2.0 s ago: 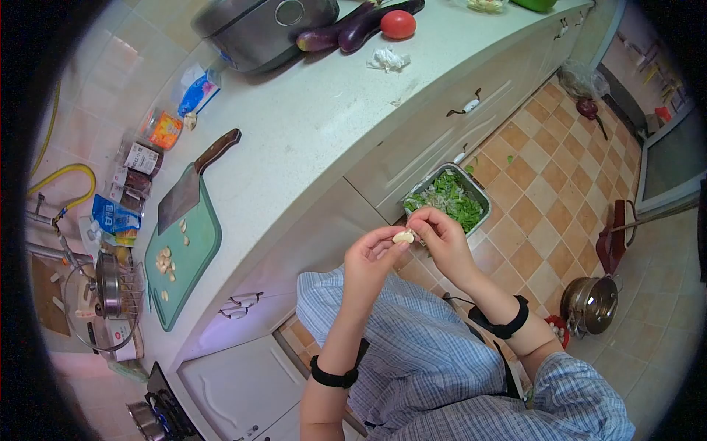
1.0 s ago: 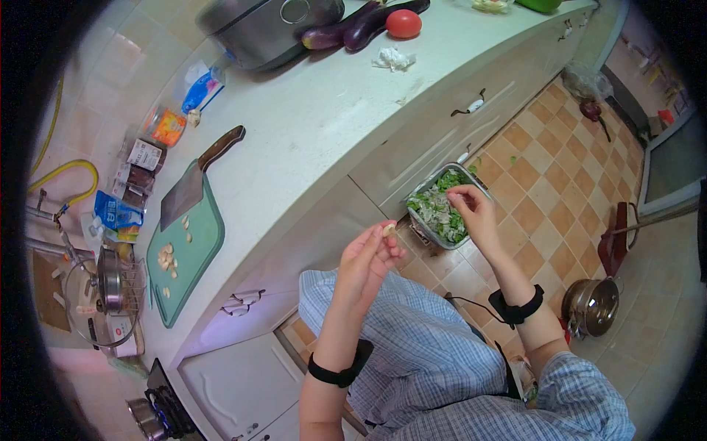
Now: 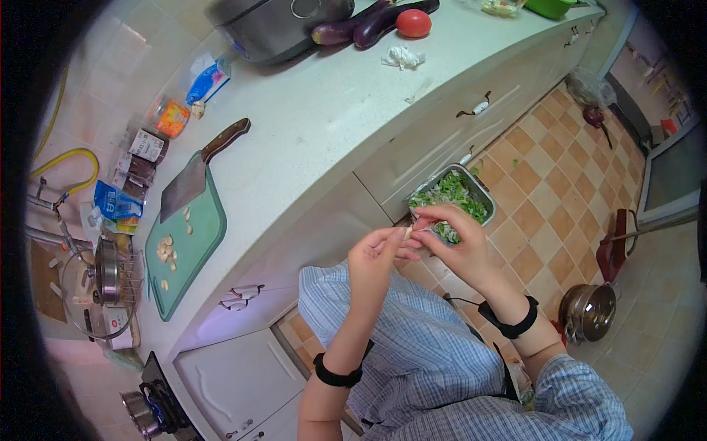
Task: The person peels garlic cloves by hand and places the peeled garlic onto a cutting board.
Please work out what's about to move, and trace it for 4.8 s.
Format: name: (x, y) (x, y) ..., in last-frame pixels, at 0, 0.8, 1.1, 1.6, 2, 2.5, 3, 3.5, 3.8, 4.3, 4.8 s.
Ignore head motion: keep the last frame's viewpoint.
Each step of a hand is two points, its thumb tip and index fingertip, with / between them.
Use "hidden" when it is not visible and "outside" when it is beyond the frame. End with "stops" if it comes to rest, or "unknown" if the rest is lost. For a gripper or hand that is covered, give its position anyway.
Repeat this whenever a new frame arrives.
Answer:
small garlic clove: (407, 233) (410, 232) (411, 235) (409, 230) (408, 230) (397, 238) (390, 234) (296, 262) (209, 283) (159, 288) (160, 283)
left hand: (400, 229)/(409, 231) (404, 238)/(410, 229) (407, 246)/(411, 233) (404, 238)/(410, 229) (404, 238)/(410, 231) (386, 231)/(401, 233) (377, 228)/(392, 225) (284, 266)/(294, 254) (196, 290)/(201, 282) (153, 292)/(157, 292) (157, 270)/(154, 269)
right hand: (423, 235)/(421, 209) (424, 230)/(424, 210) (424, 231)/(424, 211) (423, 235)/(419, 213) (420, 237)/(419, 210) (417, 246)/(415, 216) (426, 235)/(427, 206) (477, 205)/(484, 181) (474, 211)/(477, 185) (457, 230)/(456, 222) (451, 235)/(450, 224)

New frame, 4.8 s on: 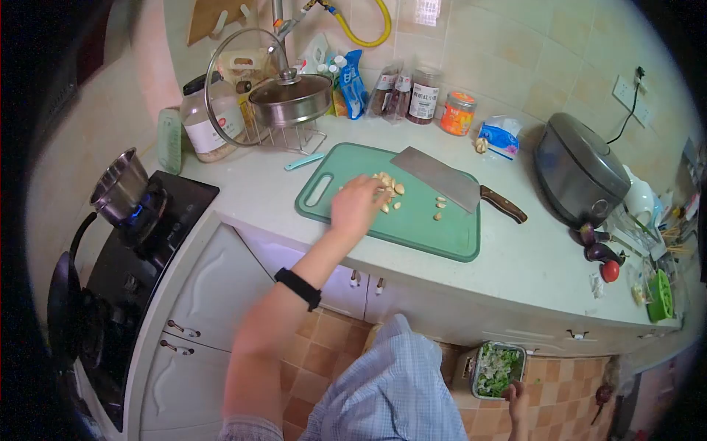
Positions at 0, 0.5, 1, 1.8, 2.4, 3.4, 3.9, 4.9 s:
plump garlic clove: (399, 189) (445, 219) (502, 259) (527, 364) stops
left hand: (386, 194)/(379, 187) (403, 192)/(398, 188) (502, 247)/(504, 263) (532, 366)/(531, 364) (532, 365)/(535, 360) (531, 366)/(531, 360) stops
right hand: (510, 388)/(513, 381) (508, 393)/(510, 387) (528, 365)/(526, 360) (531, 372)/(533, 367) (537, 371)/(533, 365) (535, 373)/(543, 366) stops

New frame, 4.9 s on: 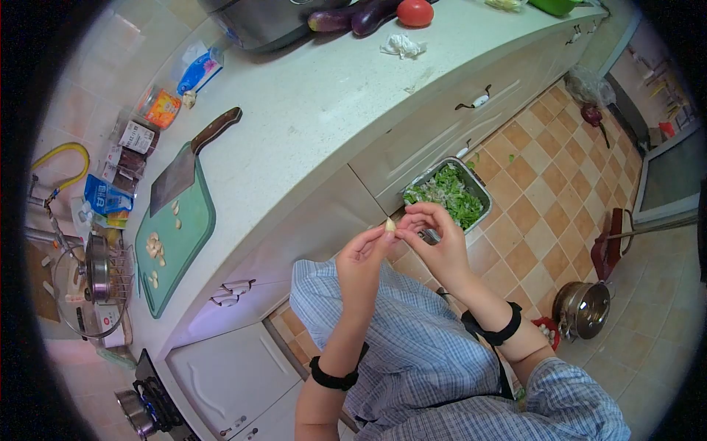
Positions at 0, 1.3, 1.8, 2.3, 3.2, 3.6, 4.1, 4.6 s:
plump garlic clove: (390, 226) (398, 235) (405, 236) (403, 232) (397, 233) (400, 235) (405, 238) (392, 235)
left hand: (386, 236)/(386, 227) (388, 237)/(395, 226) (397, 240)/(397, 228) (403, 244)/(395, 225) (395, 241)/(392, 226) (396, 246)/(391, 228) (402, 249)/(398, 230) (390, 241)/(390, 226)
right hand: (400, 234)/(411, 208) (412, 227)/(406, 217) (413, 222)/(407, 213) (410, 223)/(407, 209) (414, 222)/(406, 211) (411, 227)/(408, 215) stops

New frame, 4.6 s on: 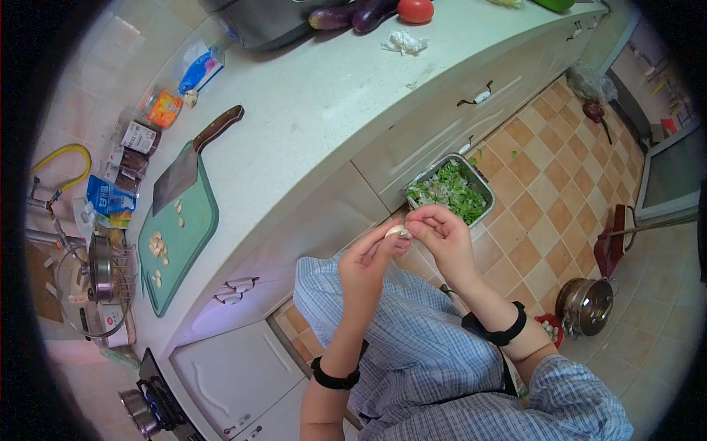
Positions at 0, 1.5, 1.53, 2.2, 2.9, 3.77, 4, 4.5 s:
plump garlic clove: (395, 230) (403, 245) (404, 245) (404, 251) (403, 243) (401, 236) stops
left hand: (394, 237)/(393, 222) (394, 247)/(399, 239) (395, 247)/(400, 240) (399, 249)/(402, 246) (394, 238)/(409, 247) (393, 242)/(393, 235) stops
right hand: (413, 225)/(412, 216) (409, 255)/(406, 256) (410, 255)/(407, 257) (410, 259)/(404, 267) (413, 250)/(407, 264) (412, 239)/(405, 239) (412, 237)/(404, 233) (414, 236)/(410, 233)

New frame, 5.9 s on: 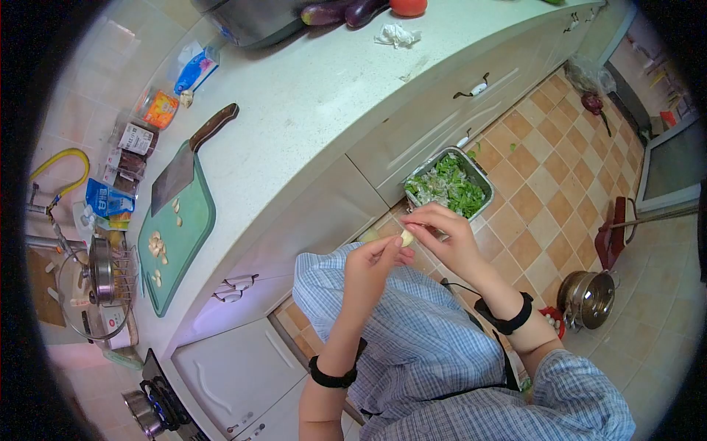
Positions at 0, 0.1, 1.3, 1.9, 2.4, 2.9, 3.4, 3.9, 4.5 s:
left hand: (399, 242)/(404, 237) (397, 242)/(405, 236) (393, 242)/(394, 229) (394, 245)/(397, 232) (393, 241)/(396, 228) (401, 243)/(402, 232) (401, 242)/(402, 240) (381, 236)/(397, 233) (392, 239)/(392, 231)
right hand: (414, 231)/(407, 220) (414, 231)/(408, 220) (409, 239)/(405, 225) (418, 232)/(413, 219) (419, 233)/(417, 218) (412, 231)/(413, 228) (409, 231)/(411, 242) (419, 219)/(412, 216) (410, 236)/(408, 231)

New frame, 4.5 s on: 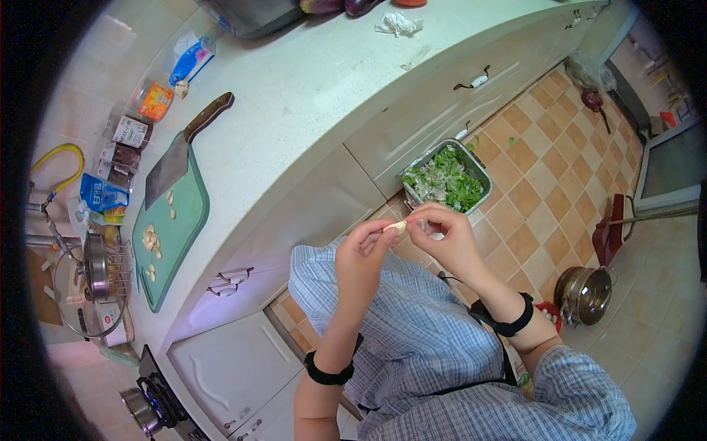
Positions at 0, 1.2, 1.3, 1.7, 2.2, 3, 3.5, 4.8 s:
plump garlic clove: (395, 227) (385, 216) (384, 216) (399, 229) (402, 229) (394, 233) stops
left hand: (392, 232)/(391, 222) (378, 219)/(389, 212) (373, 218)/(388, 210) (404, 231)/(400, 221) (405, 235)/(402, 226) (395, 239)/(394, 231) (398, 242)/(398, 239) (397, 240)/(397, 232)
right hand: (410, 228)/(408, 223) (412, 234)/(410, 231) (413, 233)/(409, 228) (414, 227)/(415, 216) (413, 228)/(421, 227) (411, 241)/(405, 238) (414, 248)/(414, 239) (411, 245)/(408, 230)

